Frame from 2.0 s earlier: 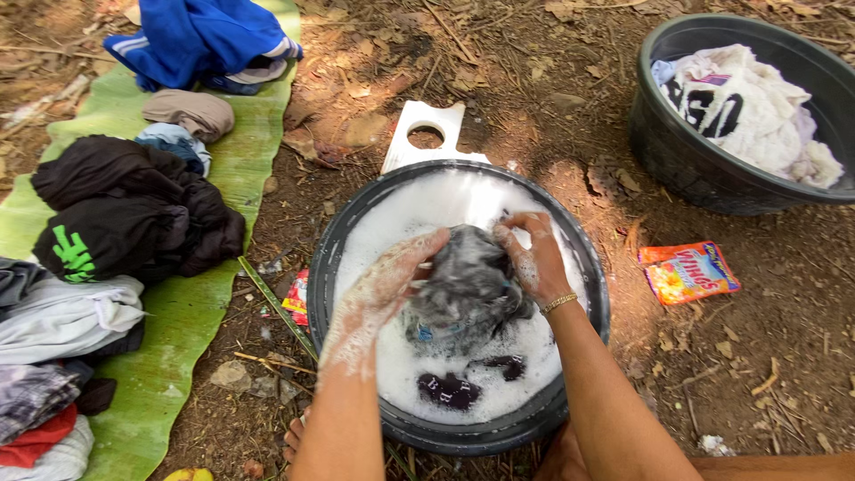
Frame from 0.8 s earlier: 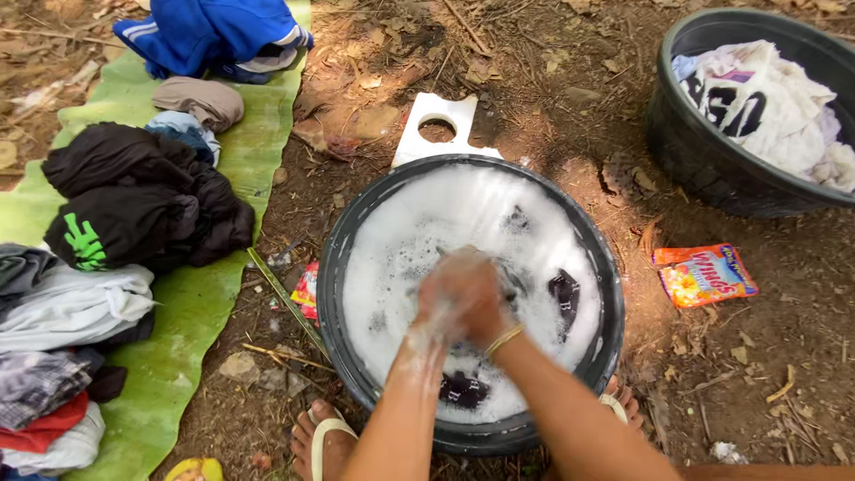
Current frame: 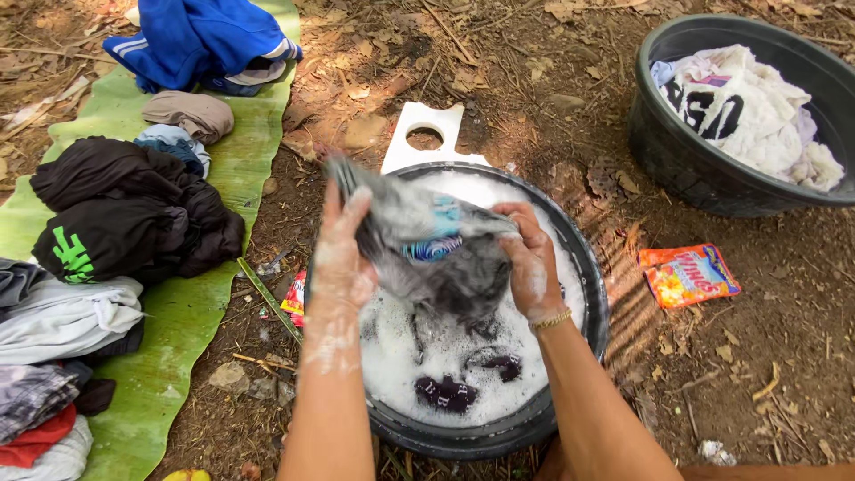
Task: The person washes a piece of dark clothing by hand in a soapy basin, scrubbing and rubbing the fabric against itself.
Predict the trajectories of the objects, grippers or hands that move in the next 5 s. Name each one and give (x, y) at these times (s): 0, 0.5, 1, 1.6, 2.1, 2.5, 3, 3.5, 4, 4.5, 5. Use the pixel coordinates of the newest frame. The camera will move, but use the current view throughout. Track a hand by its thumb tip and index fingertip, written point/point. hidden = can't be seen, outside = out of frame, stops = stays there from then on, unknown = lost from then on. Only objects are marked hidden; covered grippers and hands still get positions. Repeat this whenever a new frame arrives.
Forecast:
dark gray garment with blue print: (434, 247) (467, 297) (453, 256) (437, 243) (443, 279) (461, 301) (448, 253) (443, 288) (460, 273) (455, 287) (444, 288)
left hand: (379, 205)/(376, 179) (443, 260)/(456, 266) (442, 216)/(425, 177) (371, 231)/(346, 199) (416, 250)/(418, 241) (445, 253)/(455, 255) (429, 220)/(429, 203) (404, 252)/(424, 249) (452, 259)/(446, 254) (430, 256)/(415, 241) (436, 273)/(448, 272)
right hand: (485, 238)/(476, 227) (457, 280)/(463, 276) (491, 250)/(495, 250) (517, 216)/(505, 206) (403, 304)/(396, 294) (451, 278)/(454, 280) (467, 265)/(471, 245) (395, 297)/(407, 278) (443, 269)/(445, 254) (473, 269)/(476, 253) (400, 301)/(407, 302)

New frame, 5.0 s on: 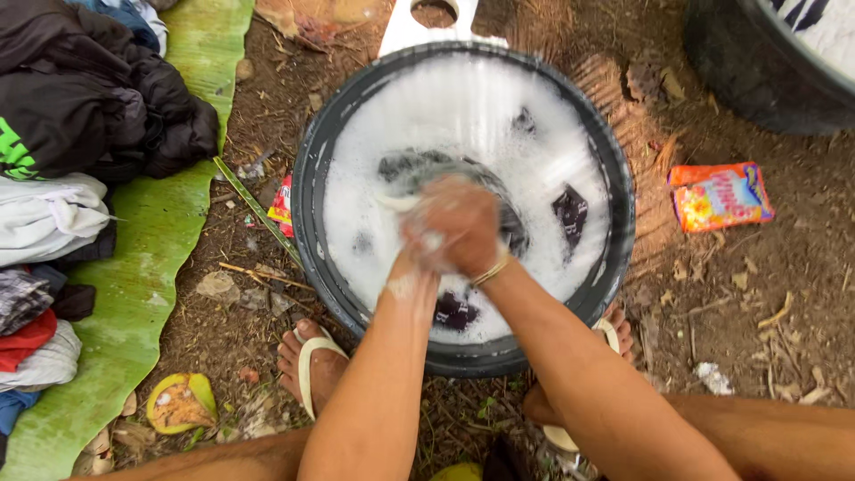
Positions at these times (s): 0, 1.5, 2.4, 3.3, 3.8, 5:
dark gray garment with blue print: (452, 200) (446, 213) (436, 173) (471, 170) (434, 187) (459, 204)
left hand: (442, 183)/(455, 183) (441, 181)/(455, 179) (354, 112)/(384, 108) (427, 123)/(440, 114) (334, 105)/(367, 109) (428, 136)/(429, 136)
right hand: (401, 214)/(409, 215) (430, 209)/(445, 205) (503, 164)/(490, 128) (547, 165)/(551, 142) (512, 172)/(499, 160) (480, 223)/(477, 176)

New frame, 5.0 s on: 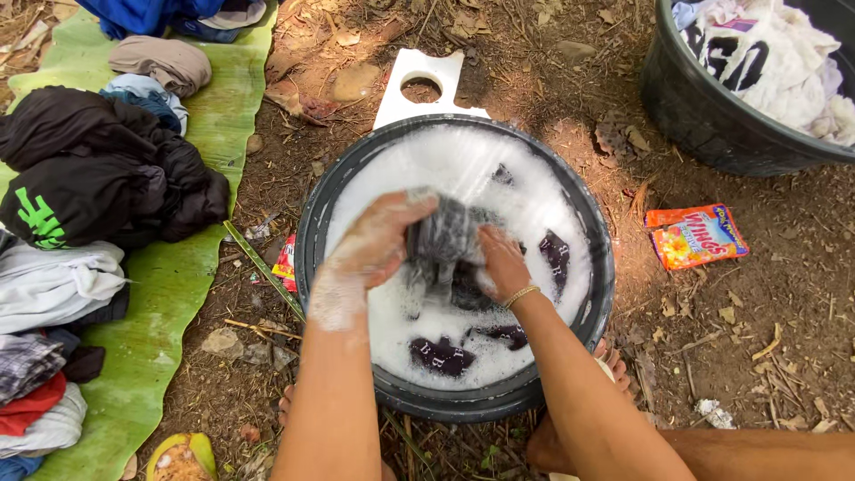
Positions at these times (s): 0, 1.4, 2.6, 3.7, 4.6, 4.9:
dark gray garment with blue print: (449, 250) (450, 261) (436, 254) (438, 245) (449, 225) (429, 237)
left hand: (415, 194)/(418, 193) (428, 228)/(427, 228) (433, 221)/(450, 224) (409, 210)/(431, 207) (433, 190)/(442, 189) (390, 196)/(397, 193)
right hand: (471, 266)/(465, 224) (477, 264)/(502, 229) (416, 271)/(435, 245) (390, 280)/(389, 268) (486, 205)/(520, 197) (488, 244)/(478, 236)

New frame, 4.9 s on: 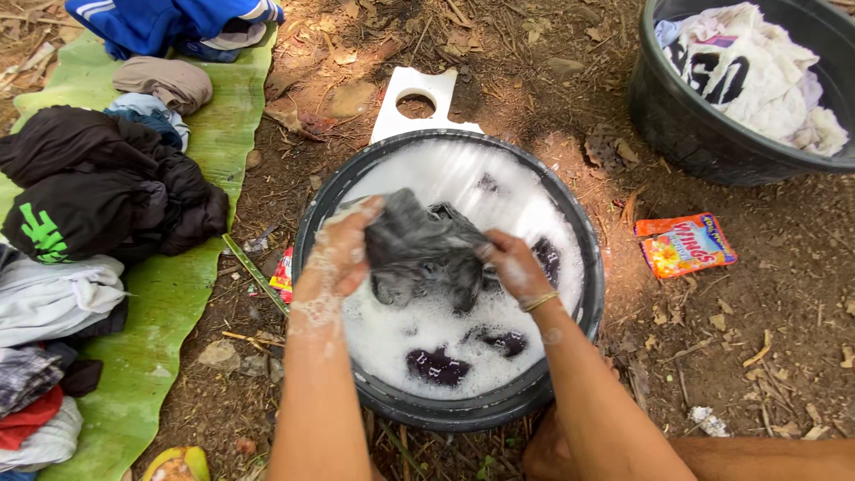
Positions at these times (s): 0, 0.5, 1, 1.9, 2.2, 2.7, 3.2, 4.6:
dark gray garment with blue print: (422, 250) (428, 265) (434, 274) (427, 250) (436, 268) (434, 268) (468, 222) (440, 230)
left hand: (384, 211)/(391, 208) (386, 249)/(388, 255) (413, 244)/(439, 255) (370, 207)/(381, 203) (408, 257)/(424, 256) (428, 232)/(418, 231) (467, 220)/(444, 174) (424, 191)/(425, 166)
right hand: (480, 256)/(471, 249) (452, 268)/(459, 246) (372, 311)/(390, 293) (471, 245)/(468, 221) (368, 287)/(380, 286) (459, 235)/(471, 243) (459, 250)/(461, 245) (455, 274)/(470, 240)

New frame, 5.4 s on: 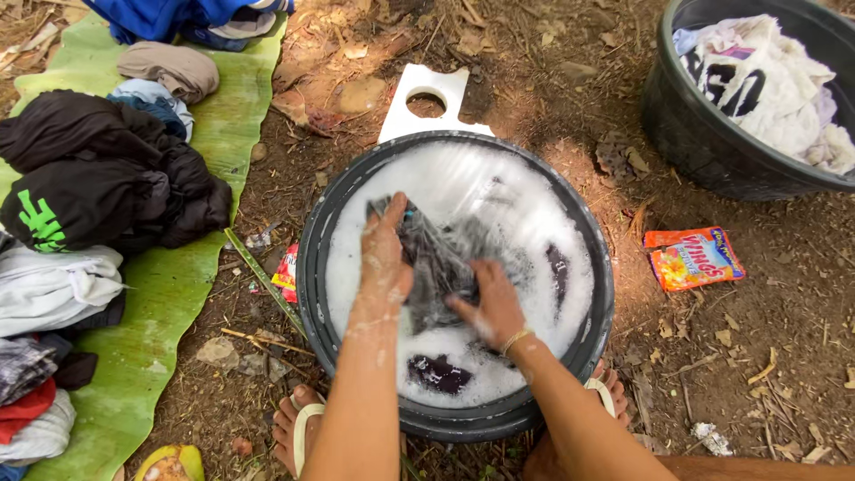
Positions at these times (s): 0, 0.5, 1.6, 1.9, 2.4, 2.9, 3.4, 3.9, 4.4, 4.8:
dark gray garment with blue print: (434, 267) (411, 283) (450, 177) (435, 259) (456, 260) (461, 246) (440, 269) (407, 215) (441, 264) (452, 280)
left hand: (402, 202)/(404, 205) (419, 242)/(414, 244) (381, 140)/(432, 125) (392, 213)/(418, 217) (452, 239)/(461, 246) (438, 185)/(436, 182) (365, 205)/(371, 189) (362, 184)/(357, 156) (425, 260)/(447, 259) (440, 233)/(453, 241)
right hand: (450, 293)/(469, 263) (402, 299)/(397, 295) (499, 246)/(510, 223) (491, 253)/(474, 214) (413, 299)/(425, 281) (508, 257)/(517, 248) (499, 258)/(494, 243) (476, 279)/(476, 258) (382, 328)/(389, 319) (450, 259)/(458, 260)

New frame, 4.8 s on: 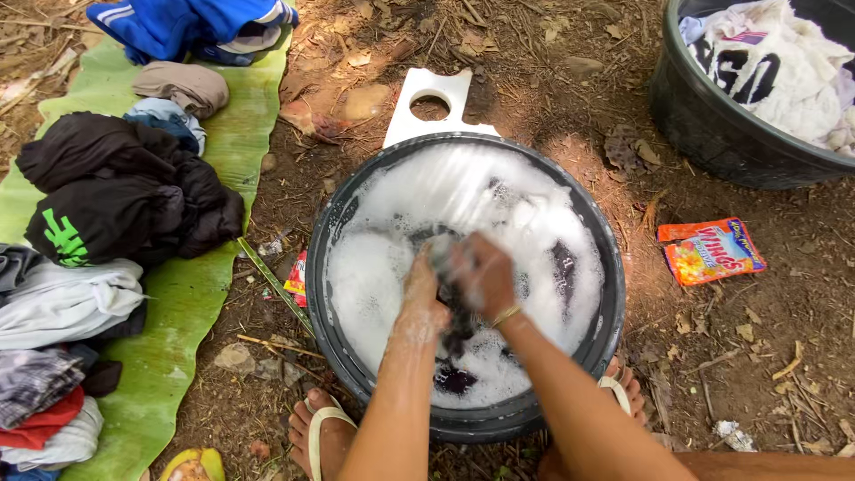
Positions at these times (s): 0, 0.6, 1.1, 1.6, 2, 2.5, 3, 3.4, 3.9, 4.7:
dark gray garment with blue print: (452, 283) (438, 229) (427, 247) (438, 258) (462, 235) (428, 249) (432, 263) (452, 227) (431, 252) (472, 263)
left hand: (436, 238)/(451, 244) (405, 198)/(412, 186) (448, 242)/(462, 241) (446, 235)/(460, 236) (449, 231)/(462, 220) (414, 249)/(428, 244) (439, 238)/(443, 245) (482, 215)/(483, 204) (399, 253)/(422, 255) (442, 211)/(452, 205)
right hand: (449, 263)/(458, 263) (498, 250)/(487, 235) (436, 267)/(440, 277) (476, 264)/(488, 226) (485, 292)/(484, 274) (423, 282)/(427, 230) (439, 281)/(457, 274) (489, 281)/(490, 238) (440, 281)/(443, 268) (521, 243)/(537, 230)

